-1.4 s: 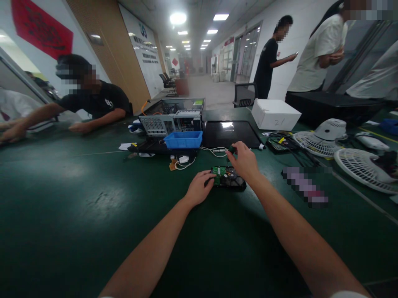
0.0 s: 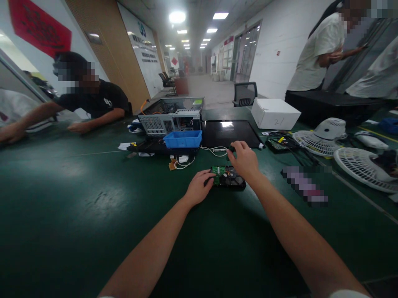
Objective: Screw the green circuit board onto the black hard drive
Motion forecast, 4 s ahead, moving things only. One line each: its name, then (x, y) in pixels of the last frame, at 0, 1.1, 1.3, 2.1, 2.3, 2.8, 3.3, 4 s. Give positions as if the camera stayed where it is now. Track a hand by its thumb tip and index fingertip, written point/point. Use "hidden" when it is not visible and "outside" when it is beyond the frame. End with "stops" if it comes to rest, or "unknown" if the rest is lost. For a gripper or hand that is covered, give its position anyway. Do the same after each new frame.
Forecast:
dark-handled screwdriver: (233, 152) (233, 152) (232, 153) (234, 152) (234, 152) (232, 152) (245, 146) hidden
left hand: (212, 179)/(216, 175) (212, 179)/(216, 174) (212, 179)/(215, 174) (212, 179)/(216, 175) (212, 179)/(215, 175) (212, 179)/(216, 175) (212, 179)/(215, 175) (201, 172)/(202, 168)
right hand: (229, 150)/(230, 146) (229, 150)/(231, 146) (229, 151)/(230, 145) (230, 150)/(234, 145) (230, 150)/(232, 145) (227, 151)/(230, 147) (239, 143)/(238, 138) (228, 190)/(221, 161)

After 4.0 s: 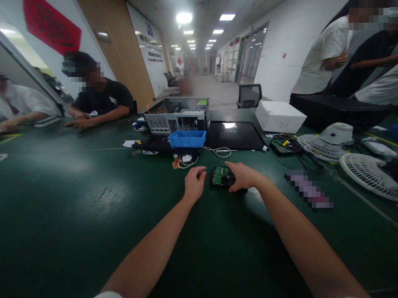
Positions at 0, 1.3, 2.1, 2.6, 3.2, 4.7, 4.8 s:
black hard drive: (228, 179) (151, 179) (98, 181) (125, 171) (152, 182) (223, 193) (223, 193)
green circuit board: (220, 175) (147, 170) (102, 175) (132, 171) stops
dark-handled screwdriver: hidden (241, 176) (249, 176) (248, 176) (244, 180) (252, 186) (252, 185)
left hand: (204, 172)/(206, 168) (134, 168)/(158, 167) (98, 162)/(112, 173) (139, 165)/(124, 170) (150, 157)/(167, 170) (129, 187)/(119, 185) (140, 185)/(129, 184)
right hand: (231, 191)/(225, 163) (231, 176)/(236, 172) (240, 175)/(241, 175) (239, 175)/(240, 175) (234, 179)/(234, 179) (239, 170)/(240, 175) (240, 169)/(241, 174)

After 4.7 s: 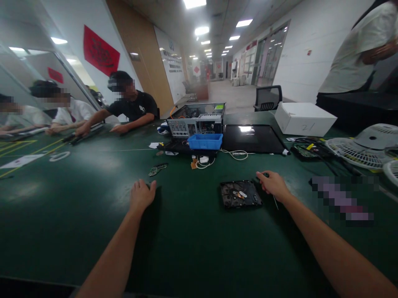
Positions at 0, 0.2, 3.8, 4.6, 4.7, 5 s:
green circuit board: (158, 169) (158, 169) (158, 168) (173, 172) (176, 171) (187, 174)
left hand: (155, 183)/(147, 180) (164, 182)/(155, 180) (155, 172)/(156, 170) (169, 176)/(171, 174) (173, 176)/(174, 174) (183, 177)/(184, 176)

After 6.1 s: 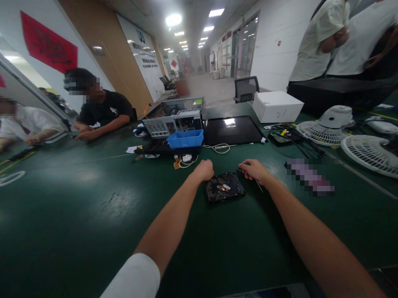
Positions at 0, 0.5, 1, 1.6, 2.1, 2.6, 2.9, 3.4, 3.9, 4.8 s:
green circuit board: hidden (206, 161) (227, 169) (235, 168) (233, 169) (230, 171) (229, 174) (229, 177) stops
dark-handled screwdriver: (255, 178) (254, 178) (250, 183) (257, 181) (256, 182) (254, 183) (255, 185) (256, 188) stops
left hand: (212, 171)/(212, 167) (204, 163)/(207, 158) (229, 172)/(227, 168) (224, 205)/(222, 172) (214, 201)/(217, 172) (217, 199)/(217, 168) (220, 177)/(220, 165) (227, 182)/(227, 171) (227, 185)/(226, 175) (226, 183)/(226, 175)
right hand: (239, 165)/(241, 168) (241, 161)/(242, 164) (233, 168)/(233, 168) (240, 165)/(240, 164) (239, 166)/(241, 165) (237, 168)/(238, 167) (237, 170)/(237, 169) (236, 173)/(235, 172) (234, 177)/(235, 174) (234, 178)/(230, 163)

